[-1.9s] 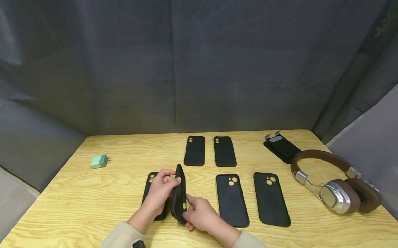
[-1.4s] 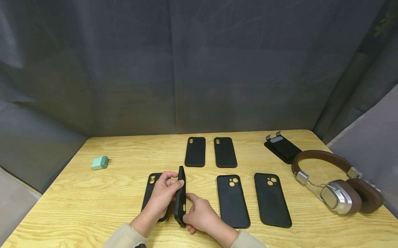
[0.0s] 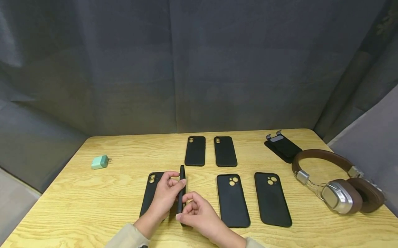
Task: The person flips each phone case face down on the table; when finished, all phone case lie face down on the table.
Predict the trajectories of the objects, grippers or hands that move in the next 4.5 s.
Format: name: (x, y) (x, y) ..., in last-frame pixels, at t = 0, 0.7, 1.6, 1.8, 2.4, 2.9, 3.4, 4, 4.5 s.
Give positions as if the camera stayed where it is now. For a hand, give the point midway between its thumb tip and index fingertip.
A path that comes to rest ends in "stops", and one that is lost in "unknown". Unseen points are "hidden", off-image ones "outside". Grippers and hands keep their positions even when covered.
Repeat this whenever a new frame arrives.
black phone case: (182, 194) (186, 189) (188, 187) (188, 189) (190, 193) stops
left hand: (189, 175) (186, 178) (186, 182) (185, 183) (185, 188) (186, 193) (187, 194) (188, 195) (192, 190)
right hand: (185, 206) (190, 200) (199, 201) (202, 203) (206, 206) (206, 207) (205, 207) (204, 206) (208, 199)

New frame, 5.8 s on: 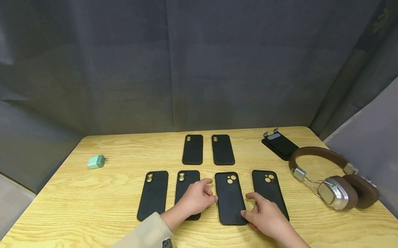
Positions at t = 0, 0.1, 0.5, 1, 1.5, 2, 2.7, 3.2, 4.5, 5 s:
black phone case: (231, 198) (231, 198) (231, 198) (231, 198) (231, 197) (229, 197) (222, 195) (221, 195) (223, 196) (224, 196)
left hand: (221, 187) (221, 187) (223, 185) (222, 184) (222, 183) (222, 180) (222, 177) (221, 176) (226, 176) (225, 176)
right hand: (248, 202) (248, 203) (248, 205) (248, 206) (249, 205) (249, 205) (233, 209) (230, 208) (230, 204) (232, 203)

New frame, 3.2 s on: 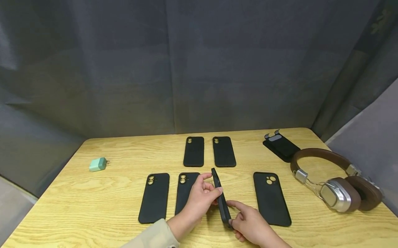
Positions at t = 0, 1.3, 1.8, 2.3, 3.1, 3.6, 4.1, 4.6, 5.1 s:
black phone case: (222, 197) (224, 198) (225, 198) (229, 192) (232, 191) (233, 195) (233, 198) stops
left hand: (223, 178) (227, 178) (226, 178) (227, 187) (224, 188) (225, 191) (226, 195) (226, 197) (225, 199)
right hand: (232, 210) (232, 207) (233, 205) (239, 199) (250, 203) (251, 208) (251, 211) stops

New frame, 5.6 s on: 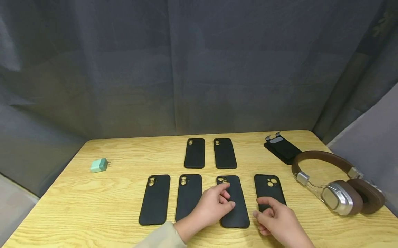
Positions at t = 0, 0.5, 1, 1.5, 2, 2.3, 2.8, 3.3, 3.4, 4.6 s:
black phone case: (273, 201) (273, 201) (273, 201) (273, 201) (274, 201) (273, 201) (269, 200) (264, 200) stops
left hand: (237, 191) (249, 187) (261, 183) (260, 185) (262, 184) (263, 181) (262, 175) (260, 175) (261, 175) (266, 177)
right hand: (259, 205) (276, 200) (289, 205) (288, 207) (291, 209) (289, 211) (285, 209) (277, 212) (277, 212) (274, 201)

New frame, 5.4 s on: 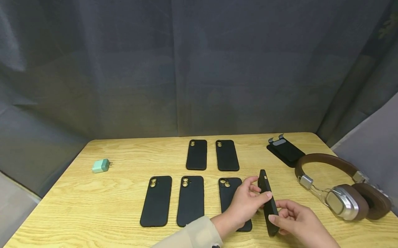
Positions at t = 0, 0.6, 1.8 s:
black phone case: (268, 203) (271, 196) (276, 197)
left hand: (268, 182) (268, 194) (266, 193)
right hand: (275, 208) (279, 201) (298, 208)

